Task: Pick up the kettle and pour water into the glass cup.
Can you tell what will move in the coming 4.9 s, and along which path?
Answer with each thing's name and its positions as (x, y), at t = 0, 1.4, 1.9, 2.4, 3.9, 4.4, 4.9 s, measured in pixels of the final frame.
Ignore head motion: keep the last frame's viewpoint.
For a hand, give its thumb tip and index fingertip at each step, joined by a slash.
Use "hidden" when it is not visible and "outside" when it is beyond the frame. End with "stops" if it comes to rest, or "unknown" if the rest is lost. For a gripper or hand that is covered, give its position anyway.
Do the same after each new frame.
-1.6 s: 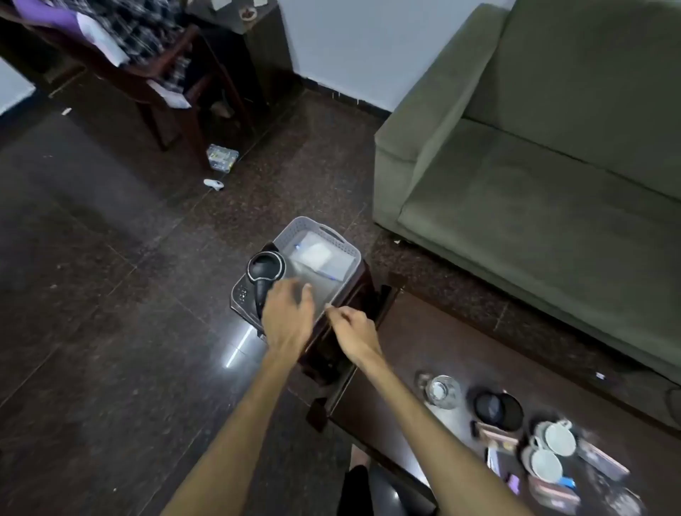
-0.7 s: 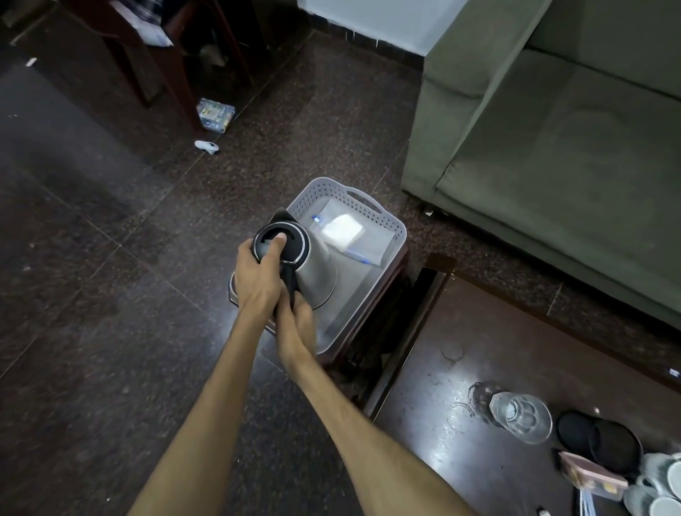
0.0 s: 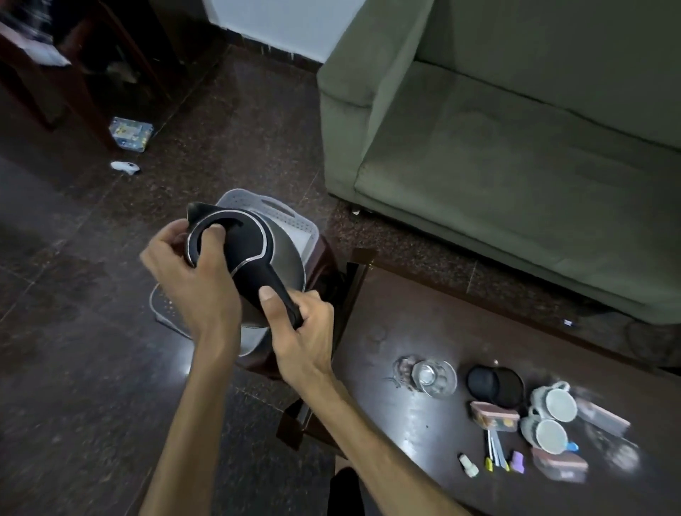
steel kettle with black lid and handle: (247, 261) (565, 499) (507, 484) (497, 465) (497, 483) (490, 498) (497, 503)
left hand: (211, 228)/(194, 223) (544, 439)/(492, 420) (485, 411)/(469, 427) (477, 396)/(470, 418) (472, 397)/(467, 417) (466, 401)/(469, 426) (478, 409)/(477, 424)
right hand: (264, 285)/(290, 330) outside (516, 463)/outside (507, 432)/(506, 480) (506, 429)/(495, 470) (501, 433)/(490, 475) (512, 441)/(498, 472)

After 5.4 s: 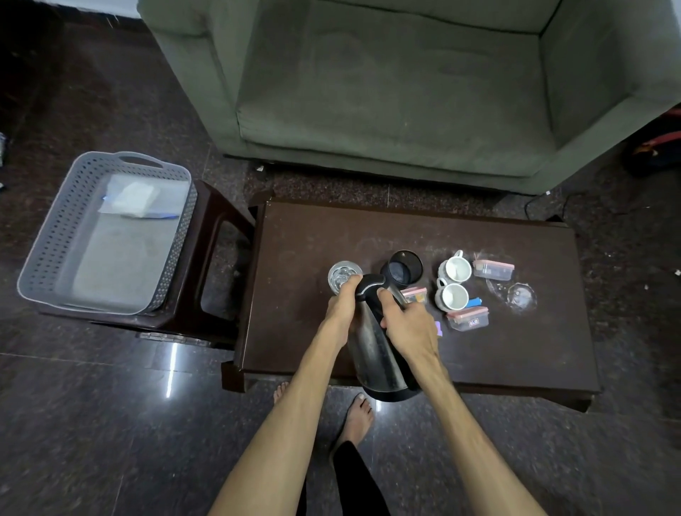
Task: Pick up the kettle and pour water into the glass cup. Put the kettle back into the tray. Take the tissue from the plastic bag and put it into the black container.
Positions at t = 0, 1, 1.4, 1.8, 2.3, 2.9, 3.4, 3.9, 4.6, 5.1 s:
steel kettle with black lid and handle: (380, 340) (384, 326) (344, 289) (230, 248) (67, 233) (78, 258) (84, 259) stops
clear zip bag with blue seal: (140, 200) (140, 200) (140, 200) (140, 200) (140, 200) (140, 200) (133, 200) (132, 200) (235, 166) (348, 178)
folded white tissue: (134, 197) (134, 197) (134, 197) (134, 197) (134, 197) (134, 197) (134, 197) (179, 177) (256, 142) hidden
left hand: (365, 277)/(371, 294) (369, 279)/(359, 297) (316, 247)/(301, 257) (168, 206)/(174, 219) outside/(3, 213) (9, 243)/(17, 238) outside (69, 193)/(68, 180) (171, 158)/(192, 156) (352, 124)/(341, 168)
right hand: (385, 288)/(384, 324) (403, 316)/(406, 357) (360, 288)/(370, 333) (225, 243)/(258, 286) (48, 218)/(77, 254) (61, 243)/(100, 272) (132, 212)/(139, 201) (150, 195)/(153, 202) (260, 151)/(246, 145) (359, 148)/(366, 154)

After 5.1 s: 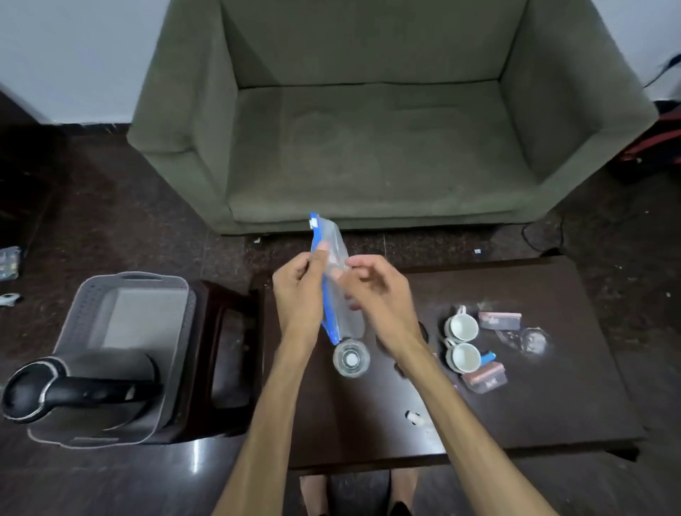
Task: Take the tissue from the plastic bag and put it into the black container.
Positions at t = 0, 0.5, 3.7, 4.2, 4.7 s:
clear zip bag with blue seal: (334, 279) (408, 283) (473, 342) (401, 308) (357, 312)
folded white tissue: hidden hidden (494, 347) (462, 319) (419, 337)
left hand: (327, 244)/(324, 281) (397, 268)/(406, 268) (430, 336)/(440, 327) (367, 304)/(374, 294) (325, 303)/(331, 295)
right hand: (336, 272)/(345, 266) (435, 293)/(433, 285) (489, 341)/(486, 335) (470, 318)/(474, 298) (419, 332)/(430, 322)

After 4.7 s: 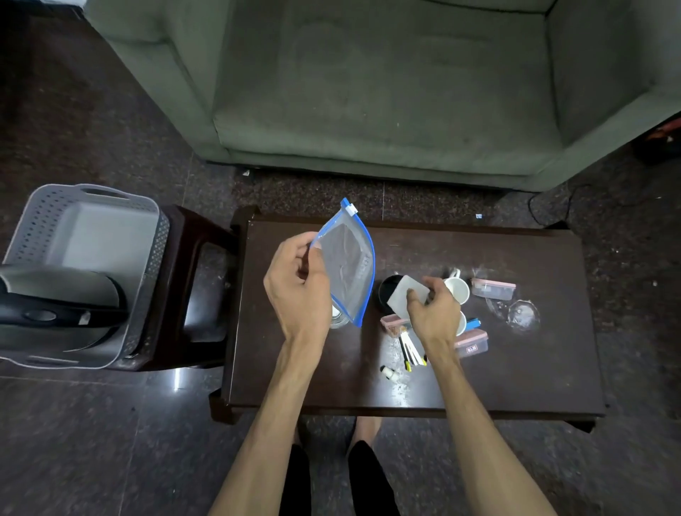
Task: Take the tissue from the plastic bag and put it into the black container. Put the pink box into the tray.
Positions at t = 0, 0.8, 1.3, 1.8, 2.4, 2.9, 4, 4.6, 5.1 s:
clear zip bag with blue seal: (346, 262) (341, 263) (301, 247) (275, 256) (213, 248) (105, 234) (110, 237) stops
left hand: (311, 246)/(319, 238) (291, 245)/(297, 234) (209, 245)/(200, 230) (190, 266)/(198, 259) (146, 240)/(177, 241) (82, 251)/(57, 257) (161, 242)/(155, 231) (344, 321)/(336, 298) (360, 323)/(327, 279)
right hand: (409, 291)/(422, 282) (373, 252)/(359, 247) (295, 261)/(283, 237) (271, 258)/(258, 257) (180, 248)/(186, 254) (92, 221)/(86, 211) (251, 255)/(238, 252) (410, 308)/(402, 305) (393, 318)/(426, 283)

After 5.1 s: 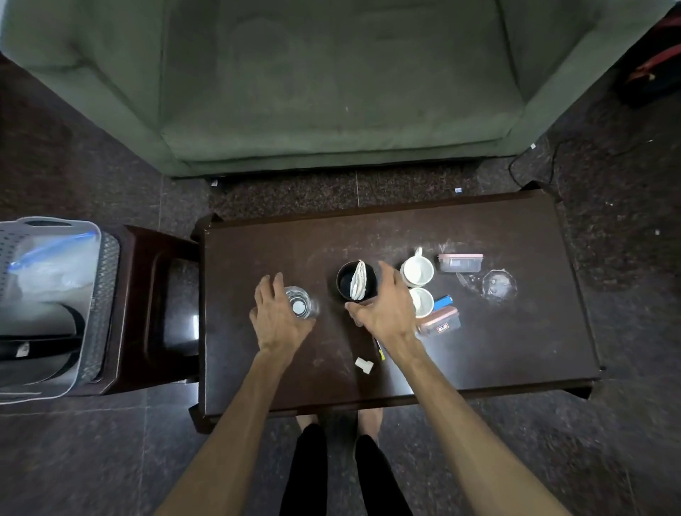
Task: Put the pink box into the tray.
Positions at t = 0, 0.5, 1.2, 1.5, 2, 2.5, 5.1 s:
folded white tissue: (359, 280) (344, 269) (340, 252) stops
clear glass cup: (298, 304) (295, 293) (301, 259) stops
round black container: (356, 281) (343, 271) (341, 254) stops
small box with pink lid: (349, 312) (349, 312) (349, 312) (349, 312) (367, 306) (376, 306) hidden
left hand: (316, 317)/(277, 276) (304, 311)/(284, 279) (312, 275)/(289, 244) (316, 281)/(281, 246) (363, 307)/(348, 300) (374, 310)/(367, 311) unknown
right hand: (345, 307)/(377, 266) (329, 292)/(351, 254) (326, 274)/(348, 236) (339, 286)/(368, 250) (384, 304)/(391, 296) (426, 305)/(430, 303) (414, 254)/(419, 254)

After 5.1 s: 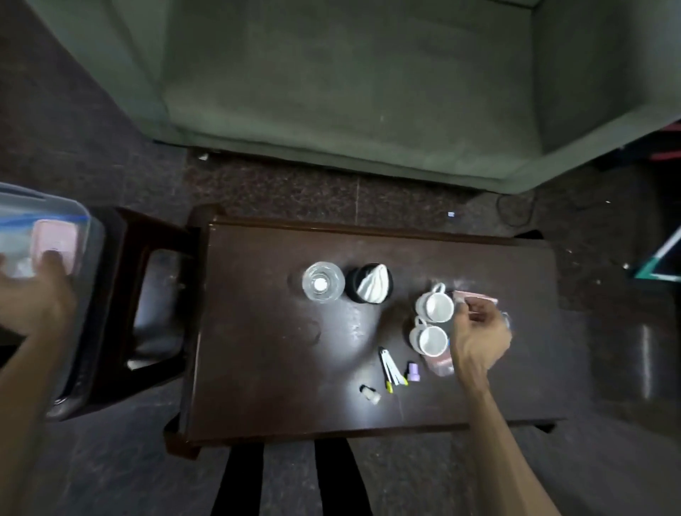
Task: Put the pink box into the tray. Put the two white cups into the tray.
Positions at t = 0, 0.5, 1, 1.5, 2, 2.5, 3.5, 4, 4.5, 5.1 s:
small box with pink lid: (476, 301) (474, 302) (490, 277) (380, 246) (162, 247) outside outside (23, 256) hidden hidden
right hand: (462, 303)/(462, 302) (498, 292)/(512, 319) (505, 275)/(501, 278) (390, 253)/(389, 230) (204, 257)/(204, 235) (24, 273)/(3, 251) (189, 266)/(168, 262) (368, 284)/(359, 277) (460, 343)/(457, 332) (458, 313)/(445, 286)

